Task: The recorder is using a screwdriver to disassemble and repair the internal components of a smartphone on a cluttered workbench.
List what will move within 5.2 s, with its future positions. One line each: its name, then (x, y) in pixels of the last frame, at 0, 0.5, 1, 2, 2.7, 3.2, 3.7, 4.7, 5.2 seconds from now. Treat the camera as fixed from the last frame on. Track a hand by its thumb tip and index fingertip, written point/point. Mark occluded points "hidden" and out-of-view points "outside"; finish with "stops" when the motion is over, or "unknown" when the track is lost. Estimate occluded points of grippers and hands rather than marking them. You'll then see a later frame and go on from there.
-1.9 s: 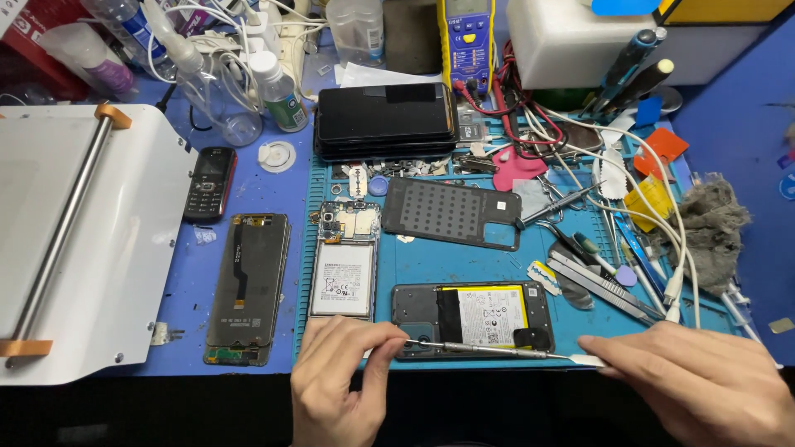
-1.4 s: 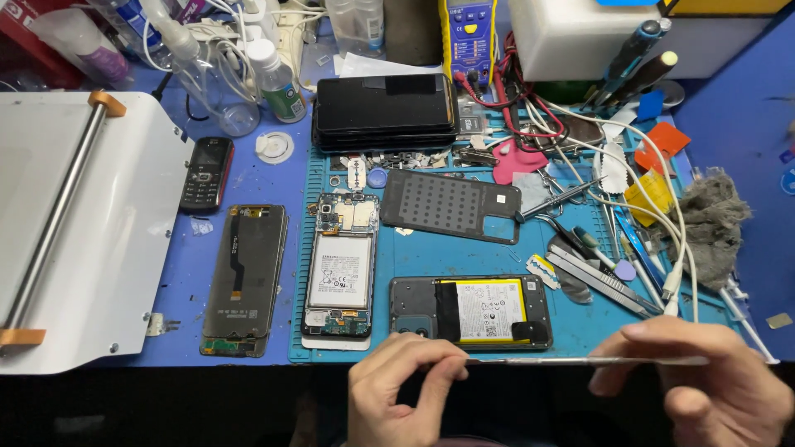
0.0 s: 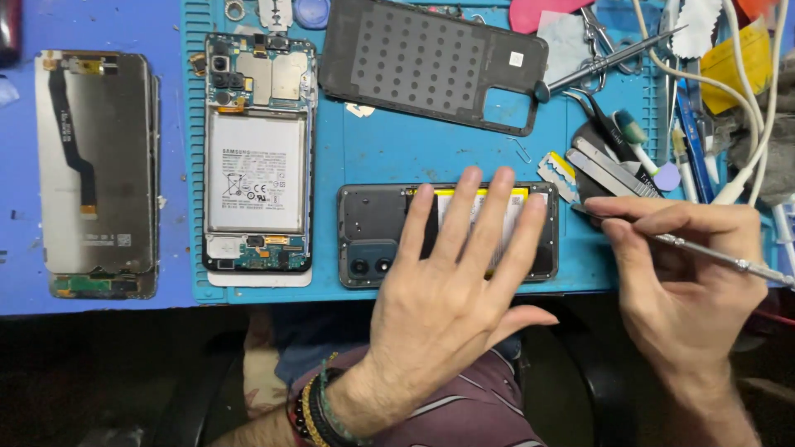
metal spatula pry tool: (702, 251) (672, 217) (660, 209) (657, 204) (657, 203) (652, 204) (664, 200) (669, 209) (643, 201)
left hand: (548, 314)/(535, 201) (523, 233)/(527, 218) (529, 225)/(519, 220) (529, 226)/(520, 219) (528, 223)/(520, 216) (525, 226)/(519, 217) (538, 220)/(535, 217) (526, 233)/(532, 217) (519, 225)/(521, 211)
right hand: (613, 226)/(668, 221) (588, 208)/(633, 198) (585, 204)/(625, 191) (581, 192)/(603, 199) (580, 188)/(610, 193) (574, 191)/(613, 187) (584, 195)/(625, 197) (577, 200)/(610, 209) (564, 192)/(610, 194)

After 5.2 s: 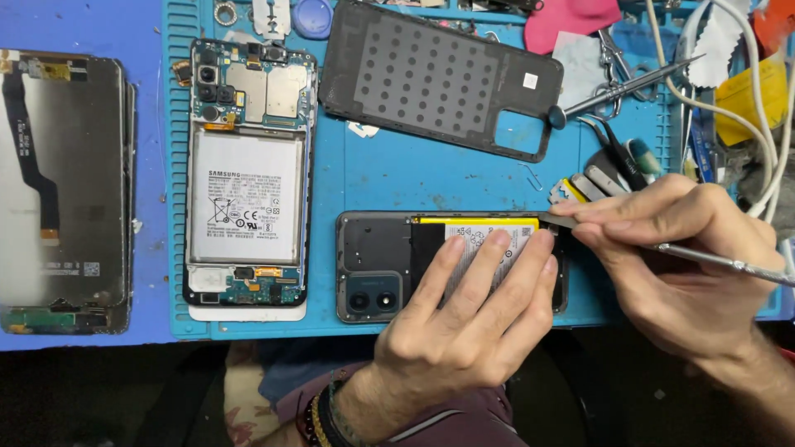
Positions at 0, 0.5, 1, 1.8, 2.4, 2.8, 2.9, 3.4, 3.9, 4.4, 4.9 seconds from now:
metal spatula pry tool: (677, 251) (667, 240) (670, 226) (654, 219) (653, 224) (645, 230) (658, 232) (671, 240) (665, 260) (677, 262) (637, 272)
left hand: (541, 272)/(544, 259) (540, 260)/(539, 246) (540, 259)/(537, 248) (538, 263)/(533, 252) (535, 263)/(532, 251) (536, 268)/(535, 254) (538, 268)/(533, 257) (531, 252)/(558, 249) (539, 253)/(565, 244) (542, 261)/(562, 249) (537, 256)/(560, 246)
right hand: (587, 234)/(640, 241) (579, 226)/(631, 225) (583, 221)/(631, 219) (576, 218)/(620, 213) (573, 222)/(621, 218) (563, 226)/(612, 228) (577, 224)/(627, 224) (563, 232)/(608, 254) (571, 246)/(577, 249) (588, 245)/(590, 249) (561, 244)/(558, 240)

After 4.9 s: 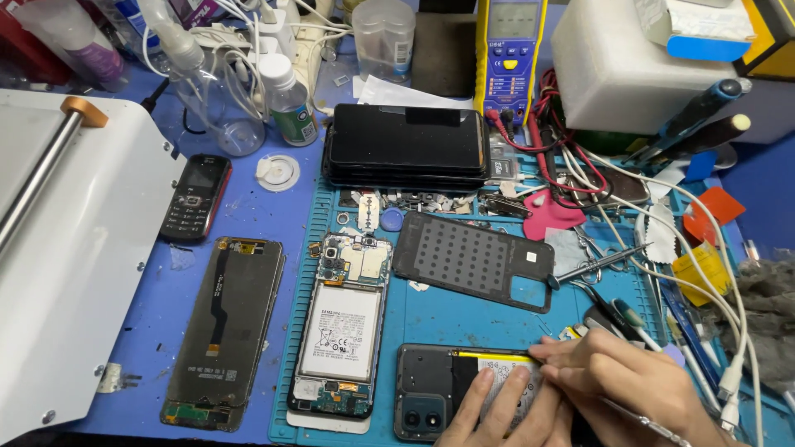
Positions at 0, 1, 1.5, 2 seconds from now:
metal spatula pry tool: (627, 412) (635, 392) (617, 376) (633, 360)
left hand: (552, 400)/(566, 389) (550, 407)/(548, 390) stops
right hand: (566, 387)/(563, 384) (570, 385)/(582, 388) (567, 380)/(583, 375) (582, 366)/(599, 354)

